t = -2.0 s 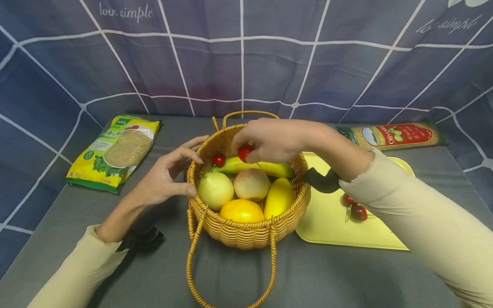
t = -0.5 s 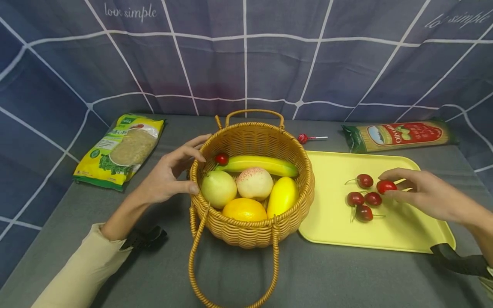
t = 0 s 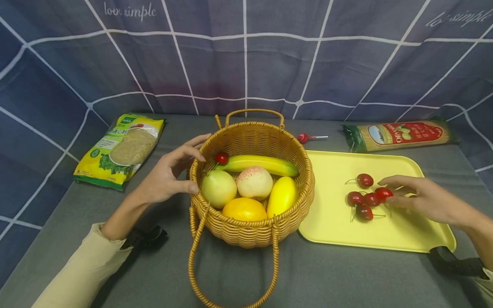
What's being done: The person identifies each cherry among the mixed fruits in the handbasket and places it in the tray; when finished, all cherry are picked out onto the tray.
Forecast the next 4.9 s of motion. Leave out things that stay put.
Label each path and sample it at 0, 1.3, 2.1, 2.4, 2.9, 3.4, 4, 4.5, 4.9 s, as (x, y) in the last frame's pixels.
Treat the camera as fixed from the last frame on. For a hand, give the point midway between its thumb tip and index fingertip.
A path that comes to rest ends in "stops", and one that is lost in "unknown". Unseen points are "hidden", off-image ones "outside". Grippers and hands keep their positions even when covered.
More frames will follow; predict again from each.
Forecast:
red cherry: (222, 158) (222, 158) (222, 158) (222, 158) (223, 158) (223, 159) (229, 150) (230, 158) (230, 158)
right hand: (384, 193) (359, 167) (241, 148) (228, 160) (217, 164) (220, 164) (227, 163) (237, 157) (235, 164)

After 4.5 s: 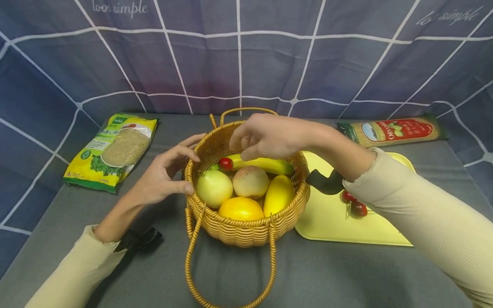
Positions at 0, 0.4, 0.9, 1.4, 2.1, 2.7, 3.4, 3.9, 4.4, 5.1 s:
red cherry: (226, 163) (226, 163) (226, 153) (228, 150) (229, 147) (239, 165) (217, 157) (217, 160) (223, 157) (266, 155)
right hand: (233, 156) (231, 164) (216, 163) (220, 161) (221, 160) (244, 157) (225, 164) (211, 169) (219, 167) (257, 162)

